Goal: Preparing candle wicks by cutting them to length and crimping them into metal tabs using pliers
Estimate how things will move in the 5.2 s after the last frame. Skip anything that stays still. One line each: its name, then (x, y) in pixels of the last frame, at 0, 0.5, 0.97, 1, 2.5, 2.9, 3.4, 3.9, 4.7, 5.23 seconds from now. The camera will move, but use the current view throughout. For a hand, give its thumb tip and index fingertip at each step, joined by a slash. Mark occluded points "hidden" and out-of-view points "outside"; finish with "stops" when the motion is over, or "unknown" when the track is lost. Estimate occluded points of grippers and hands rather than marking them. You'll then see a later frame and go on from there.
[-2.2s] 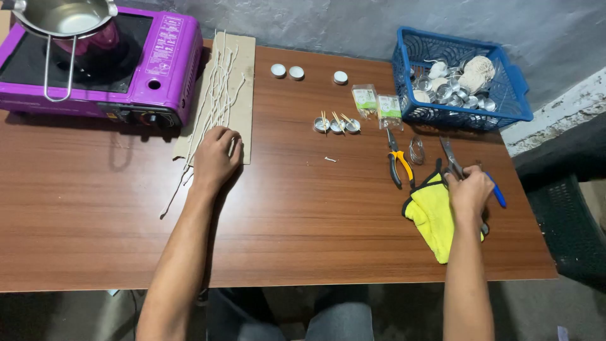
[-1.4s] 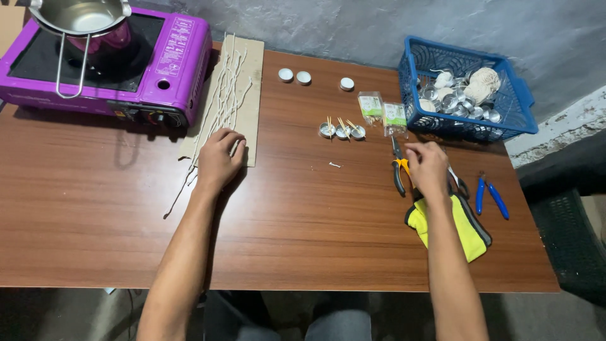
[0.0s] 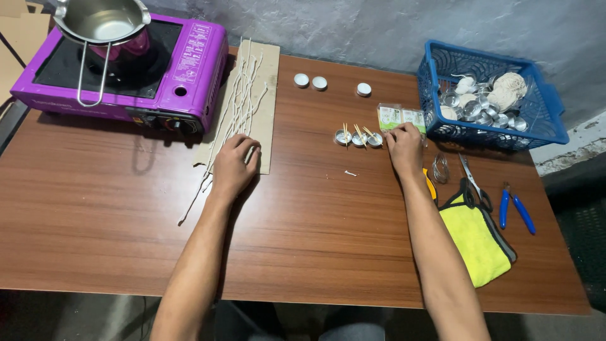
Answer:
pair of wooden toothpicks: hidden hidden hidden hidden (360, 192) (351, 196) (351, 198) (348, 199) (346, 197) (345, 187)
left hand: (258, 150)/(259, 147) (259, 150)/(259, 147) (258, 151)/(259, 148) (258, 151)/(259, 148) (293, 166)/(294, 157) (331, 195)/(331, 190) (333, 198)/(330, 196) (332, 197)/(331, 195) (335, 200)/(333, 197) (334, 190)/(333, 189)
right hand: (387, 134)/(389, 133) (388, 132)/(391, 135) (391, 132)/(395, 135) (391, 132)/(395, 135) (370, 195)/(376, 195) (359, 200)/(367, 200) (358, 201)/(367, 200) (354, 201)/(360, 199) (352, 197)/(359, 195) (357, 187)/(352, 185)

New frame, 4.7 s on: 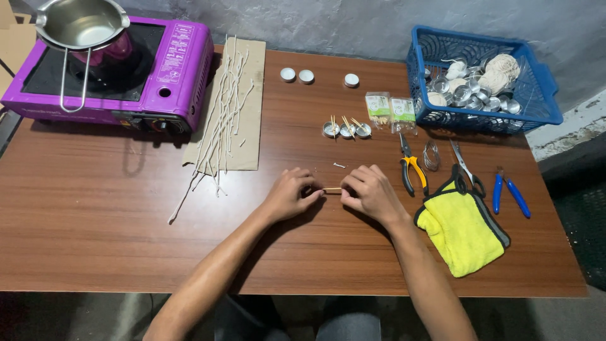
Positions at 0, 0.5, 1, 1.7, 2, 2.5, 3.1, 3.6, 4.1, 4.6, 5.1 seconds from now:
pair of wooden toothpicks: (333, 189) (330, 179) (331, 180) (332, 178) (333, 181) (328, 172) (329, 173) (333, 177) (333, 178) (331, 180) (329, 183)
short white wick piece: (339, 165) (339, 165) (339, 165) (339, 165) (339, 165) (338, 165) (345, 168) (334, 177) (349, 176) (340, 176) (330, 181)
left hand: (321, 194)/(320, 191) (320, 184)/(320, 182) (320, 182)/(321, 181) (319, 184)/(320, 181) (318, 187)/(318, 184) (313, 178)/(315, 176) (314, 181)/(317, 178) (318, 183)/(323, 180) stops
right hand: (339, 190)/(346, 187) (342, 179)/(337, 177) (342, 179)/(337, 176) (346, 174)/(344, 172) (347, 175)/(344, 173) (344, 169)/(344, 163) (347, 170)/(344, 168) (338, 180)/(335, 177) (352, 177)/(348, 171) (343, 178)/(340, 174) (334, 184)/(334, 183)

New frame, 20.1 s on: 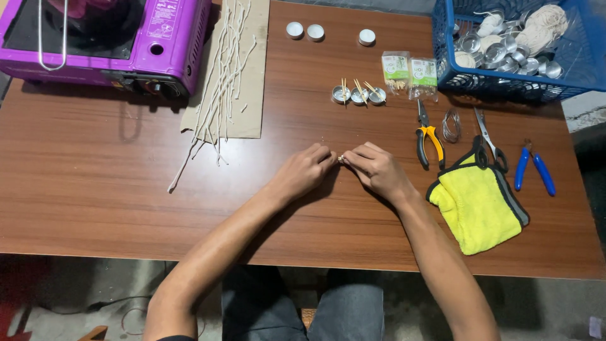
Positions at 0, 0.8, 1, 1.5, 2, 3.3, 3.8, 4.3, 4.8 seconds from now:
pair of wooden toothpicks: (341, 159) (338, 161) (337, 161) (336, 162) (341, 159) (338, 156) (334, 152) stops
short white wick piece: (341, 159) (339, 163) (338, 161) (337, 162) (341, 158) (335, 156) (330, 154) stops
left hand: (331, 163)/(331, 162) (335, 166)/(332, 172) (333, 159)/(337, 163) (333, 162)/(332, 173) (330, 167)/(332, 163) (326, 171)/(328, 167) (320, 163)/(324, 160) stops
right hand: (347, 160)/(341, 157) (345, 162)/(341, 156) (344, 160)/(339, 157) (339, 163)/(337, 162) (344, 160)/(340, 155) (361, 146)/(360, 135) (456, 118)/(452, 119) (446, 140)/(444, 129) (410, 147)/(437, 139)

